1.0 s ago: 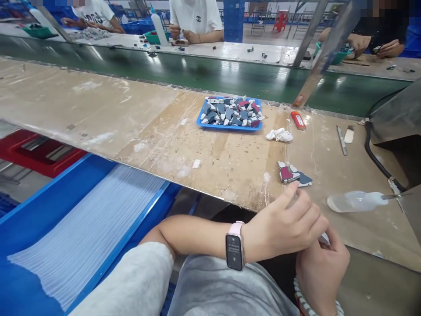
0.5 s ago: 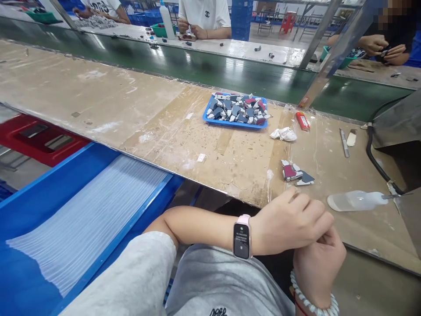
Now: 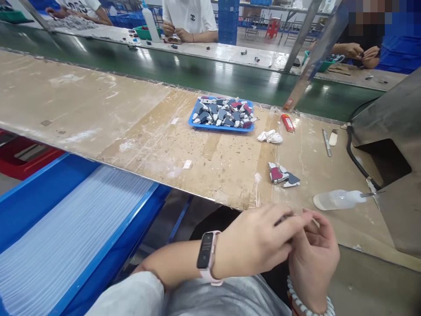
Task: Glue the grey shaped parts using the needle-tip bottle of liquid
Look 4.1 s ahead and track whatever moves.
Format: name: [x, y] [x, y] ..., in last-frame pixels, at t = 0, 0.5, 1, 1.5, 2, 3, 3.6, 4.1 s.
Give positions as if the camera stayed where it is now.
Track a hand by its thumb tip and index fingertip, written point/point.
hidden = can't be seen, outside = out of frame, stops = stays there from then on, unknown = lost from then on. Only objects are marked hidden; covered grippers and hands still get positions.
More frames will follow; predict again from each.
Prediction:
grey and dark blue shaped part: [297, 227] [290, 222] [288, 225] [293, 226] [292, 225] [290, 242] [282, 254] [290, 277]
left hand: [296, 242]/[311, 218] [280, 229]/[291, 223] [293, 249]/[291, 212] [295, 247]/[297, 216] [294, 247]/[294, 216] [279, 246]/[294, 235] [288, 268]/[293, 246] [300, 286]/[305, 266]
right hand: [290, 219]/[304, 215] [298, 236]/[283, 205] [291, 211]/[278, 221] [296, 216]/[287, 228] [298, 214]/[283, 229] [307, 238]/[277, 221] [296, 253]/[273, 235] [296, 282]/[269, 236]

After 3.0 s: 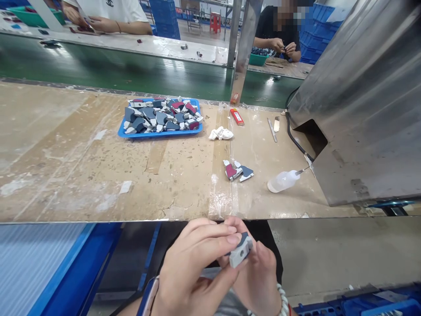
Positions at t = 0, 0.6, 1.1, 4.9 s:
grey and dark blue shaped part: [240, 250] [236, 265] [243, 291] [240, 278]
left hand: [234, 256]/[238, 245] [244, 277]/[246, 251] [253, 296]/[257, 270] [242, 290]/[237, 272]
right hand: [254, 240]/[227, 230] [248, 259]/[227, 246] [247, 297]/[224, 248] [239, 276]/[223, 229]

